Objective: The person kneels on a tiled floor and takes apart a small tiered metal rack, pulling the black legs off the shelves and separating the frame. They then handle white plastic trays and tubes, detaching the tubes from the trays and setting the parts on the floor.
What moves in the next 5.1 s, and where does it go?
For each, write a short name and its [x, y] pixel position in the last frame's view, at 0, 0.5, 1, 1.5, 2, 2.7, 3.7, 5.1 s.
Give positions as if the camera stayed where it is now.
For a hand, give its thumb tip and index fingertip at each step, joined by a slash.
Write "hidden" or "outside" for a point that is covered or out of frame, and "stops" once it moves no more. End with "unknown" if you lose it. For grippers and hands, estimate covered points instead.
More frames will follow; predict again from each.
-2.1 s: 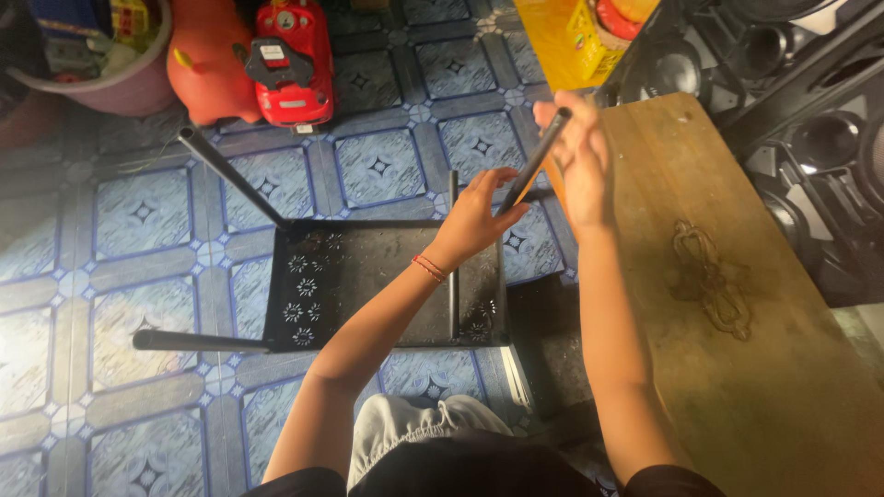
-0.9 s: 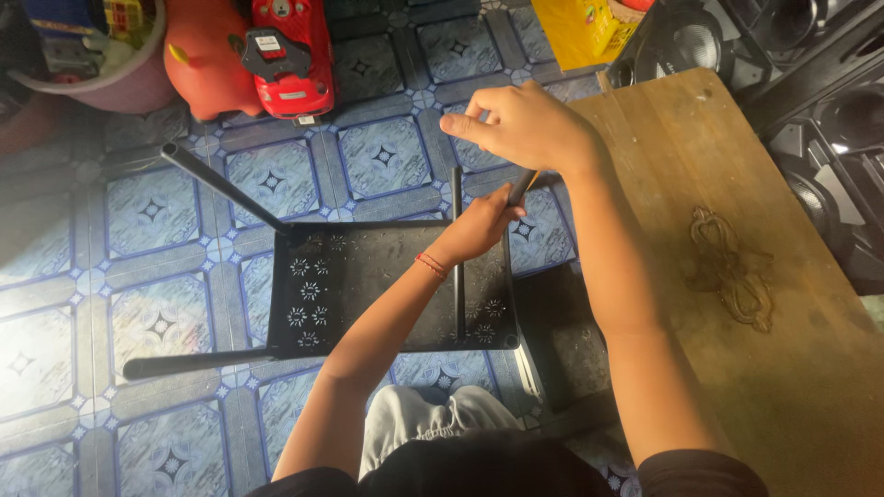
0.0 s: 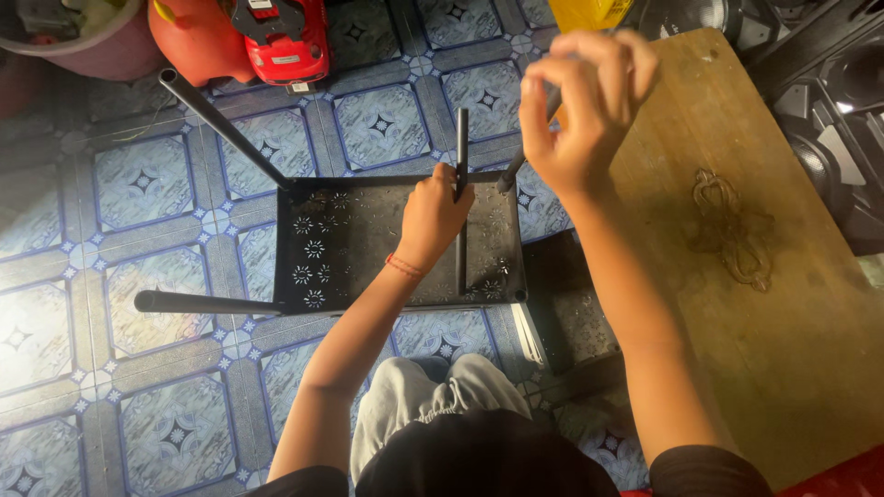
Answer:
black rack pole: [461, 200] [573, 217] [583, 233] [562, 268] [551, 256] [559, 246] [616, 121] [616, 121]
black perforated shelf tray: [569, 304] [569, 304] [569, 304] [569, 304] [569, 304] [569, 304] [569, 304] [591, 272]
left hand: [472, 183]/[454, 179] [570, 249]/[563, 224] [561, 277]/[558, 260] [561, 291]/[562, 275] [575, 266]/[568, 269] [576, 253]/[552, 270] [566, 293]/[549, 270] [548, 258]/[530, 249]
right hand: [527, 75]/[537, 73] [587, 156]/[593, 165] [614, 198]/[596, 195] [533, 192]/[491, 199] [495, 191]/[501, 191] [488, 191]/[510, 174] [702, 124]/[670, 127] [609, 340]/[628, 340]

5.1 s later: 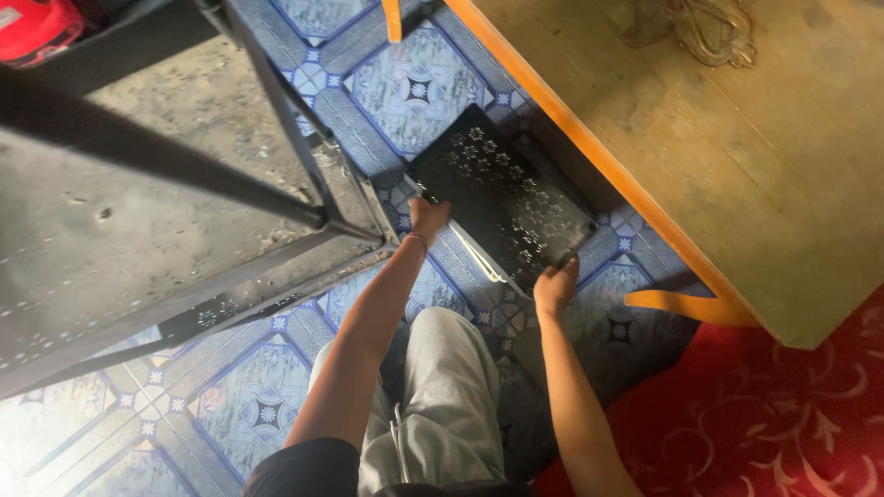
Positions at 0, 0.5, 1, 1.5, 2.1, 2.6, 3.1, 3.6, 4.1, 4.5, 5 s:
black perforated shelf tray: [500, 200] [524, 227] [547, 256] [537, 370] outside hidden outside outside outside outside outside
left hand: [452, 200]/[429, 197] [443, 211]/[418, 201] [350, 453]/[322, 356] outside outside outside outside outside outside outside outside
right hand: [556, 262]/[578, 249] [581, 308]/[601, 291] [636, 334]/[652, 303] [746, 371]/[782, 334] [575, 446]/[577, 405] unknown

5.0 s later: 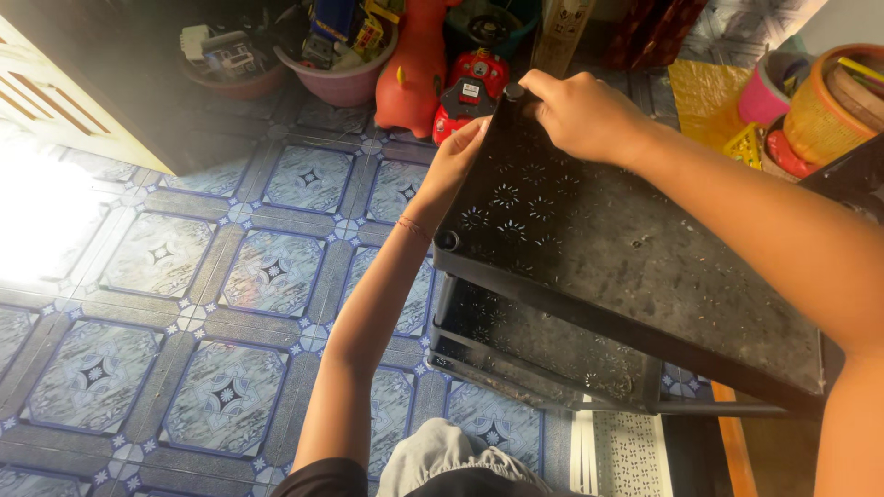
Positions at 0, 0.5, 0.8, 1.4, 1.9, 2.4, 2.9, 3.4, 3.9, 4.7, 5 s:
black perforated shelf tray: [635, 248] [632, 245] [633, 247] [638, 254] [654, 245] [638, 234] [637, 240] [647, 237] [638, 243] [640, 238] [633, 244]
left hand: [490, 130]/[510, 121] [496, 153]/[501, 129] [497, 150]/[501, 123] [463, 102]/[506, 124] [517, 76]/[540, 88] [507, 75]/[524, 99] [505, 82]/[523, 96] [395, 174]/[430, 190] [399, 203]/[435, 243] [427, 204]/[447, 234] [429, 214]/[442, 242]
right hand: [538, 109]/[524, 82] [535, 105]/[522, 82] [533, 106]/[521, 83] [532, 120]/[527, 105] [546, 108]/[538, 84] [539, 110]/[533, 88] [537, 114]/[537, 99] [479, 166]/[485, 129] [472, 262]/[486, 253] [501, 261]/[484, 225] [501, 266]/[485, 235]

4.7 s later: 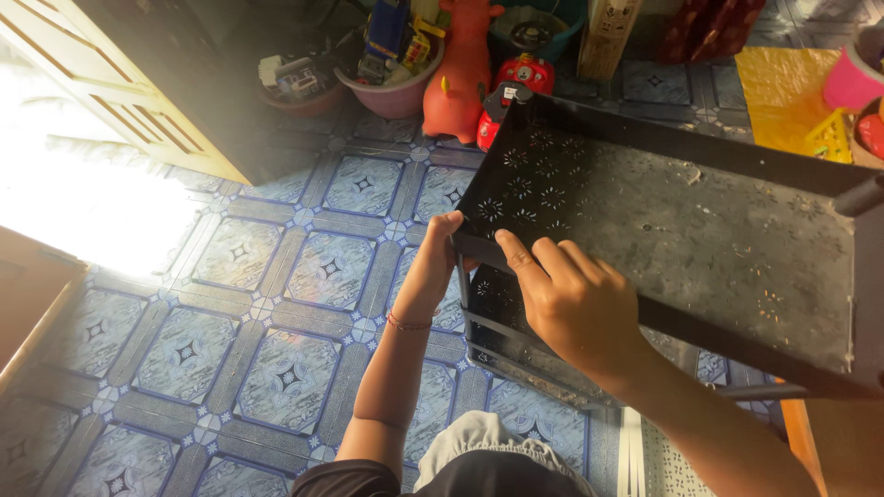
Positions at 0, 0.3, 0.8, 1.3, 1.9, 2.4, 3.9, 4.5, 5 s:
black perforated shelf tray: [663, 232] [658, 239] [670, 225] [703, 196] [716, 178] [718, 178] [662, 187] [651, 199] [657, 206]
left hand: [455, 213]/[475, 241] [457, 223]/[472, 248] [451, 210]/[476, 226] [648, 286]/[637, 251] [862, 333]/outside [869, 338]/outside outside outside/[849, 148] outside
right hand: [522, 262]/[503, 229] [523, 267]/[505, 238] [524, 257]/[504, 227] [716, 271]/[734, 232] outside outside outside/[870, 163] outside outside/[872, 87]

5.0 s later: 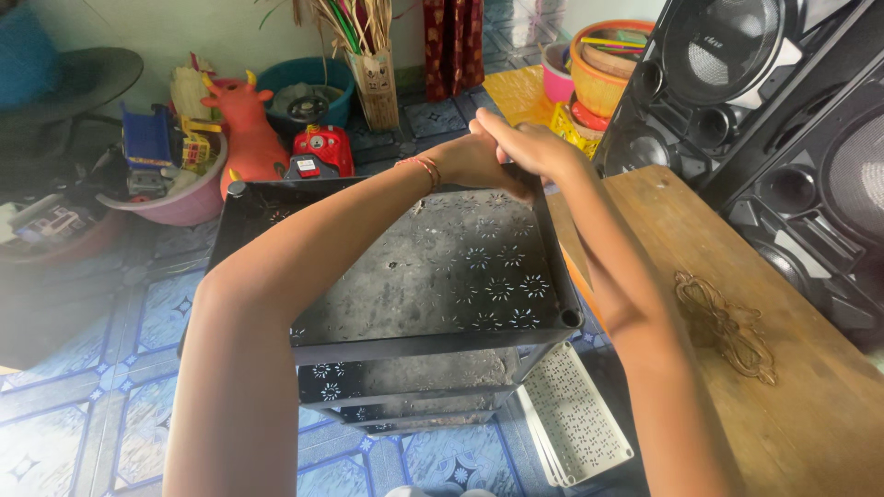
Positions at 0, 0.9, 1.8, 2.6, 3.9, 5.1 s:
black perforated shelf tray: [392, 265] [385, 274] [386, 282] [385, 293] [354, 214] [354, 214]
left hand: [525, 203]/[512, 173] [508, 211]/[499, 193] [246, 203]/[261, 195] [208, 218]/[224, 212] [141, 415]/[121, 345] [319, 384]/[356, 333]
right hand: [488, 117]/[485, 138] [471, 130]/[498, 166] [536, 212]/[517, 194] [541, 195]/[526, 205] [557, 322]/[578, 250] [476, 353]/[467, 319]

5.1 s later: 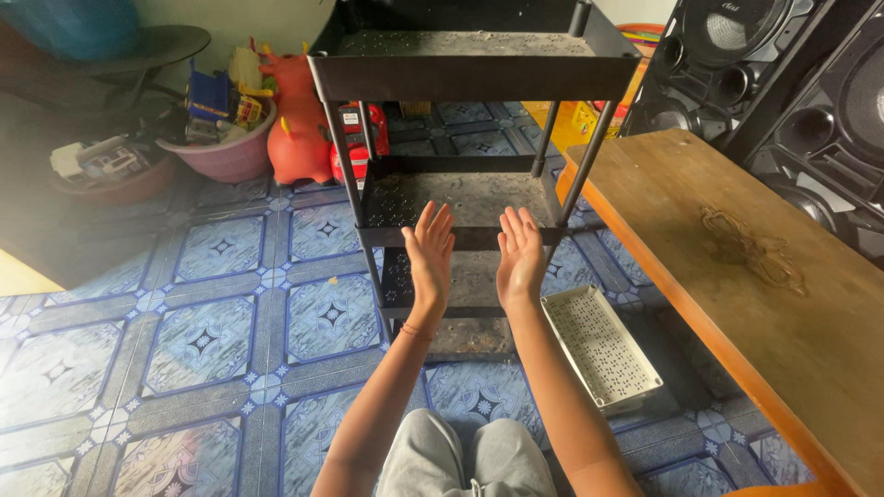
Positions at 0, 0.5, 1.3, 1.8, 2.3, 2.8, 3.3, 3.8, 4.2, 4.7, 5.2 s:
black tiered rack: [463, 228] [463, 228] [403, 236] [329, 231] [314, 232] [325, 260] stops
black rack pole: [547, 135] [547, 135] [473, 129] [373, 119] [359, 121] [397, 122] hidden hidden hidden hidden hidden
black rack pole: [587, 159] [587, 159] [517, 155] [421, 136] [407, 143] [361, 269] stops
black perforated shelf tray: [472, 48] [472, 48] [402, 81] [281, 79] [252, 78] [189, 92] hidden hidden hidden hidden hidden
white perforated plastic tray: [602, 347] [602, 347] [602, 347] [602, 347] [602, 347] [602, 347] [602, 347] [602, 347] [600, 345] [576, 328] [477, 343]
left hand: [410, 226]/[434, 202] [453, 250]/[438, 219] [391, 254]/[373, 232] [315, 254]/[290, 236] [294, 254]/[269, 235] [445, 256]/[433, 240] [550, 323]/[548, 310] [540, 343]/[531, 323] [541, 335]/[537, 332] [498, 338]/[491, 339] [409, 389]/[405, 391]
right hand: [531, 225]/[521, 208] [478, 248]/[490, 215] [428, 244]/[440, 226] [351, 242]/[362, 220] [331, 244]/[339, 221] [461, 247]/[468, 234] [596, 345]/[601, 340] [615, 418]/[645, 421] [623, 430]/[629, 427] [614, 401]/[622, 394] [524, 380]/[528, 369]

